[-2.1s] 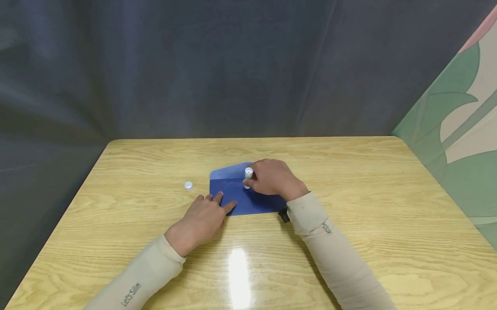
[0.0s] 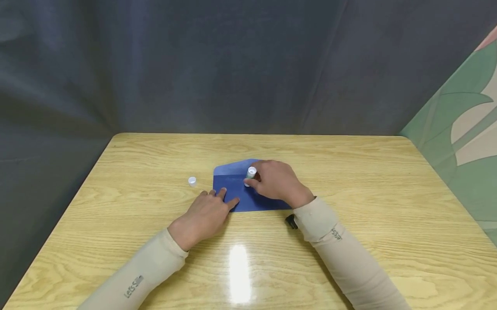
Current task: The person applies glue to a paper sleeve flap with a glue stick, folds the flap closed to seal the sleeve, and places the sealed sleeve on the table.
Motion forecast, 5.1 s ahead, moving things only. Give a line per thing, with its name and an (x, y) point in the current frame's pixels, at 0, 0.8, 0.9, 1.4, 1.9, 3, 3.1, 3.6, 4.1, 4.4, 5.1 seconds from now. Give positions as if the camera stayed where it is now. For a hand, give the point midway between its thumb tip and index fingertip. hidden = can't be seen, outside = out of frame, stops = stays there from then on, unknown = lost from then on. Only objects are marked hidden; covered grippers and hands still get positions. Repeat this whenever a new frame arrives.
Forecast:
white and green glue stick: (249, 177) (248, 177) (248, 178) (253, 177) (261, 177) (265, 170) (264, 170) (263, 172) (269, 177) (262, 180) (256, 183)
left hand: (240, 207) (239, 206) (239, 206) (240, 206) (240, 206) (241, 206) (241, 205) (242, 205) (242, 206) (244, 191) (262, 185)
right hand: (257, 183) (255, 184) (255, 184) (260, 184) (269, 184) (271, 176) (269, 176) (268, 178) (272, 182) (265, 184) (259, 187)

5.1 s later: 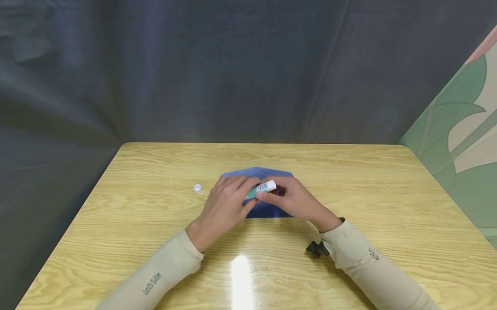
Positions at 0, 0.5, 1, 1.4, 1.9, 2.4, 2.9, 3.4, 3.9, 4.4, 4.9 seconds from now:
white and green glue stick: (260, 189) (265, 191) (276, 195) (275, 197) (279, 194) (289, 184) (289, 187) (284, 198) stops
left hand: (266, 192) (257, 189) (250, 181) (250, 183) (248, 188) (245, 198) (257, 207) (253, 206) (253, 206) (253, 206) (258, 205)
right hand: (262, 194) (268, 195) (279, 200) (278, 202) (283, 198) (293, 191) (293, 194) (290, 202) stops

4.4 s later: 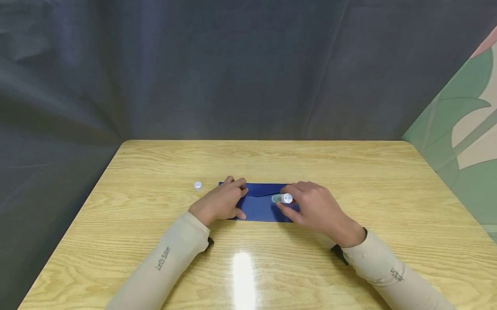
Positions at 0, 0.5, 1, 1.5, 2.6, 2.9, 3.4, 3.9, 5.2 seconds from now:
white and green glue stick: (282, 198) (281, 198) (282, 198) (281, 198) (281, 199) (281, 199) (288, 201) (294, 201) (300, 196)
left hand: (253, 204) (258, 202) (254, 197) (254, 197) (256, 197) (259, 198) (269, 198) (278, 198) (288, 198)
right hand: (286, 201) (286, 201) (286, 201) (286, 202) (286, 203) (286, 203) (293, 204) (299, 205) (305, 198)

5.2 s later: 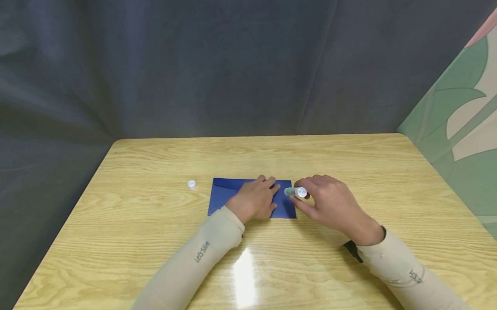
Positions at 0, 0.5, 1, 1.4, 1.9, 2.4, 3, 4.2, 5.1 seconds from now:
white and green glue stick: (296, 192) (296, 190) (296, 191) (295, 192) (292, 194) (291, 195) (290, 195) (281, 205) (278, 206)
left hand: (284, 195) (263, 184) (242, 192) (237, 192) (235, 194) (238, 191) (239, 189) (239, 189) (245, 202)
right hand: (301, 195) (302, 195) (302, 195) (301, 195) (298, 197) (297, 198) (295, 198) (288, 209) (283, 209)

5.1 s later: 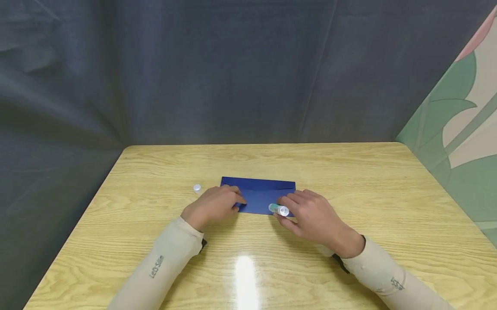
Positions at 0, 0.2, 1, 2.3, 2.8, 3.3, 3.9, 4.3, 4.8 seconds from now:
white and green glue stick: (279, 209) (279, 209) (279, 209) (274, 205) (269, 203) (265, 202) (266, 201) stops
left hand: (247, 205) (248, 207) (251, 201) (277, 209) (273, 204) stops
right hand: (284, 212) (283, 212) (283, 212) (278, 212) (281, 208) (286, 203) (286, 200) stops

